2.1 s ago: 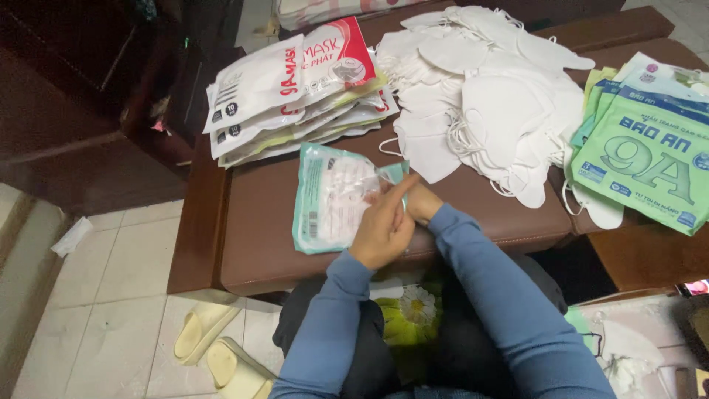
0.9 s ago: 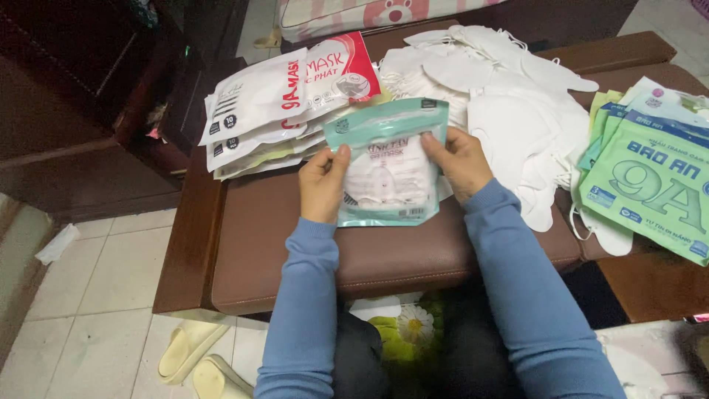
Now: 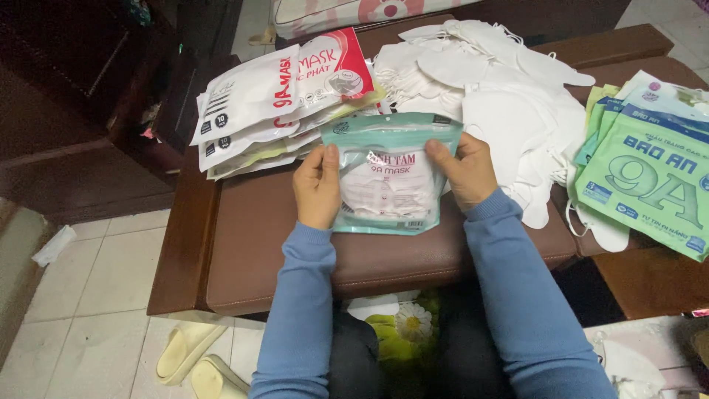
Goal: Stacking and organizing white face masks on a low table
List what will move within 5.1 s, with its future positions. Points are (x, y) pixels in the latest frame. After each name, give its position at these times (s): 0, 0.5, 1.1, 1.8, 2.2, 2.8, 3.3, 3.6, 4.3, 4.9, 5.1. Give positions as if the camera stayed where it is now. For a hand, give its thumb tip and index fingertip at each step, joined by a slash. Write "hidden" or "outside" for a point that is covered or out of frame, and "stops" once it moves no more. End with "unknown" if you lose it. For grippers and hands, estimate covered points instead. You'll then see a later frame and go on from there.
teal mask pouch: (390, 174) (391, 183) (409, 222) (387, 207) (378, 182) (433, 138) (430, 126) (364, 147) (394, 145) (394, 87) (368, 51)
left hand: (331, 148)/(340, 159) (323, 154)/(331, 159) (388, 178)/(382, 163) (361, 171)/(360, 176) (339, 150)/(337, 158) (382, 205)/(380, 177) (401, 191)/(365, 133) (384, 165)/(375, 154) (367, 170)/(361, 161) (238, 149)/(239, 142) (218, 157)/(221, 150)
right hand: (425, 139)/(428, 142) (423, 137)/(421, 135) (409, 179)/(410, 169) (429, 181)/(434, 162) (391, 182)/(399, 158) (444, 133)/(459, 108) (436, 128)/(451, 124) (418, 172)/(389, 151) (431, 136)/(439, 134) (430, 122)/(439, 104) (409, 74)/(408, 56)

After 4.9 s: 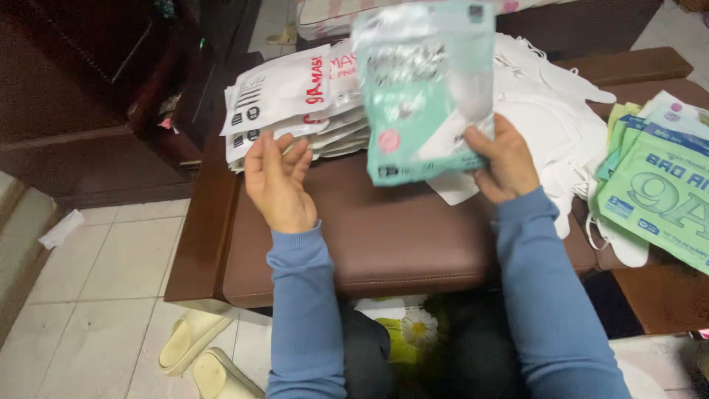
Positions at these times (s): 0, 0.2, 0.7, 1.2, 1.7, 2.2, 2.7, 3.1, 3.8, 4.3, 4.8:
teal mask pouch: (425, 91) (401, 54) (341, 65) (344, 71) stops
white face mask: hidden hidden hidden (505, 126) (527, 138) (501, 150) (472, 154) (416, 187) (408, 194) (404, 195) hidden
white face mask: hidden hidden hidden hidden hidden hidden hidden (520, 147) (510, 151) (455, 155) (406, 192)
left hand: (271, 142)/(270, 135) (250, 148)/(253, 141) (250, 149)/(253, 143) (284, 147)/(283, 139) (420, 216)/(419, 196) (426, 222)/(423, 201) (410, 185)/(397, 164) (396, 177)/(385, 148) (389, 181)/(394, 167) (384, 163)/(387, 163) (386, 175)/(358, 145)
right hand: (458, 127)/(466, 110) (439, 79)/(438, 61) (374, 63)/(388, 53) (494, 100)/(498, 89) (499, 157)/(533, 131) (496, 155)/(531, 128) (494, 137)/(502, 127) (435, 160)/(438, 153) (522, 153)/(538, 142) (473, 146)/(489, 119) (485, 142)/(498, 124)

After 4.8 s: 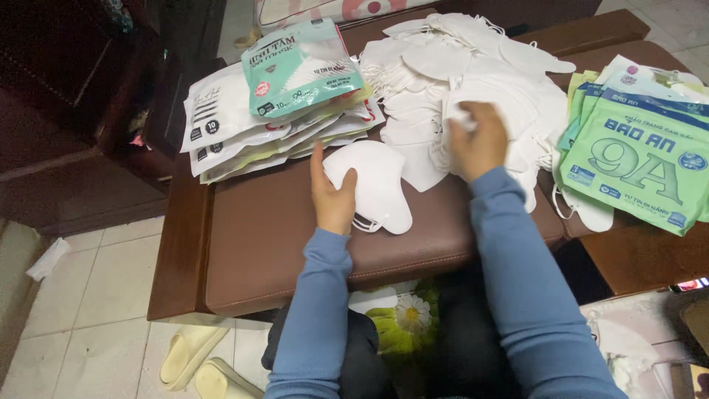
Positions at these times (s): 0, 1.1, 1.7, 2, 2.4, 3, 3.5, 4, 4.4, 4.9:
white face mask: (482, 116) (468, 128) (389, 180) (398, 158) (391, 169) (379, 185) (379, 186) (378, 185) (376, 180) hidden
white face mask: hidden hidden hidden hidden (475, 122) (475, 129) (474, 130) (474, 126) (460, 125) (384, 183)
left hand: (353, 169)/(323, 142) (353, 174)/(356, 160) (341, 153)/(355, 155) (338, 159)/(347, 158) (342, 163)/(343, 149) (357, 173)/(357, 157) (357, 173)/(359, 160) (356, 174)/(358, 160) (353, 162)/(354, 156) (360, 165)/(353, 157)
right hand: (449, 124)/(460, 105) (496, 103)/(498, 97) (406, 142)/(410, 138) (433, 123)/(436, 120) (425, 128)/(428, 124) (485, 128)/(512, 102) (496, 126)/(505, 115) (496, 130)/(507, 123) (482, 114)/(486, 108) (422, 141)/(431, 131)

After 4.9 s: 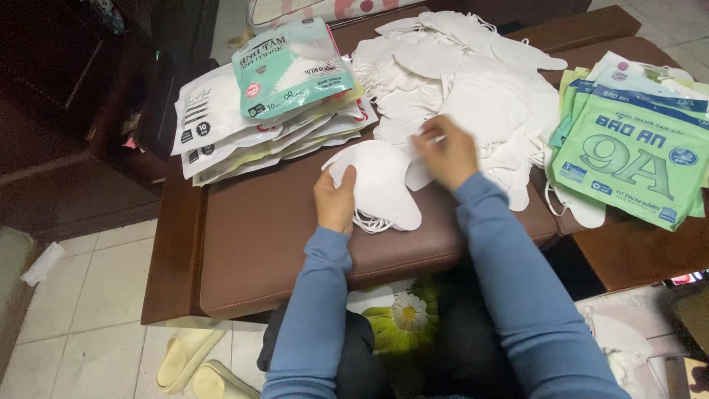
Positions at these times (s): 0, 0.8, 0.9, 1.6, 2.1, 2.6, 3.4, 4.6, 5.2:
white face mask: (482, 111) (441, 132) (418, 148) (383, 191) (384, 191) (368, 187) hidden hidden hidden
white face mask: hidden hidden (488, 101) (480, 114) (475, 114) (455, 104) (342, 179) (331, 174) (332, 173)
white face mask: (416, 159) (416, 159) (416, 159) (416, 159) (416, 159) (416, 159) (411, 162) (396, 179) (409, 202)
left hand: (355, 165)/(348, 156) (352, 165)/(357, 159) (351, 159)/(360, 158) (360, 168)/(359, 167) (359, 176)/(364, 161) (343, 168)/(342, 158) (313, 162)/(310, 154) (305, 160)/(301, 149) (305, 160)/(301, 149)
right hand: (417, 140)/(426, 130) (473, 107)/(478, 102) (445, 122)/(449, 116) (493, 126)/(514, 108) (504, 110)/(511, 106) (488, 104)/(487, 101) (425, 185)/(422, 162) (408, 214)/(403, 179) (416, 239)/(403, 203)

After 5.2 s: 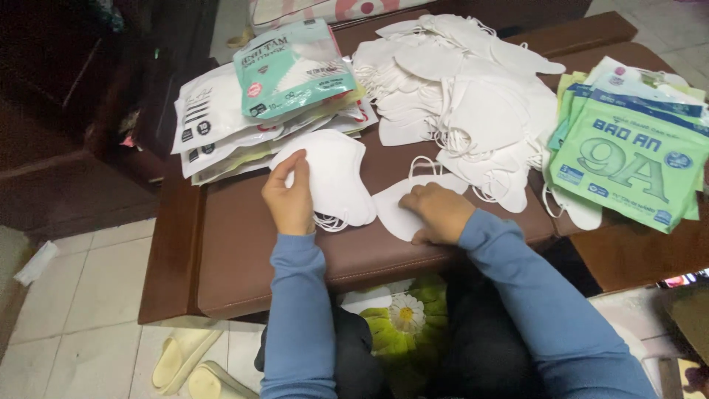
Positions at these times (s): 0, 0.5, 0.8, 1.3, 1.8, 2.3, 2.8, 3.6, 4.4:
white face mask: (410, 205) (415, 222) (392, 204) (386, 186) (392, 191) (386, 193) (385, 192) hidden hidden
white face mask: (579, 211) (579, 211) (579, 211) (579, 211) (578, 207) (481, 183) (466, 195) (390, 193) (387, 191)
white face mask: hidden hidden hidden hidden hidden hidden hidden (487, 117) (485, 137)
left hand: (305, 162)/(301, 151) (311, 162)/(307, 151) (343, 160)/(360, 163) (359, 171)/(351, 153) (363, 176)/(363, 165) (362, 180)/(365, 169) (361, 181)/(365, 170) (369, 174)/(363, 169) (363, 178)/(366, 164)
right hand: (415, 242)/(403, 206) (411, 213)/(403, 198) (409, 153)/(404, 153) (491, 183)/(494, 178) (539, 210)/(551, 196) (466, 221)/(461, 209) (491, 167)/(496, 162) (444, 164)/(448, 154) (514, 142)/(521, 139)

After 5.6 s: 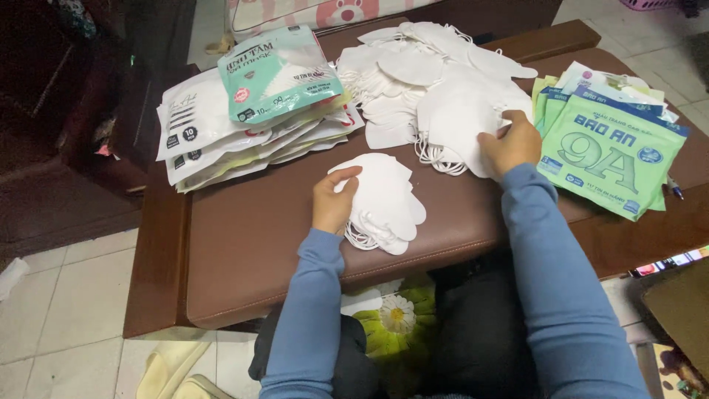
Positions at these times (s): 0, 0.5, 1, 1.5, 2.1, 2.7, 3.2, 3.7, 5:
white face mask: (460, 122) (378, 178) (391, 175) hidden hidden hidden hidden hidden hidden
white face mask: hidden (456, 120) (451, 121) (391, 160) (396, 167) (391, 165) (393, 168) (396, 171) hidden
white face mask: hidden hidden hidden (470, 120) (469, 118) (454, 100) (487, 80) (586, 32) (399, 147)
left hand: (355, 180)/(359, 168) (350, 154)/(357, 158) (365, 154)/(361, 153) (357, 138)/(364, 144) (370, 151)/(363, 149) (352, 155)/(339, 127) (364, 145)/(366, 143) (370, 149)/(375, 151) (362, 145)/(368, 147)
right hand: (482, 136)/(504, 117) (388, 195)/(386, 188) (458, 132)/(489, 106) (407, 166)/(400, 158) (454, 139)/(468, 109) (485, 103)/(480, 97) (522, 99)/(521, 92) (600, 65)/(604, 60) (429, 139)/(435, 131)

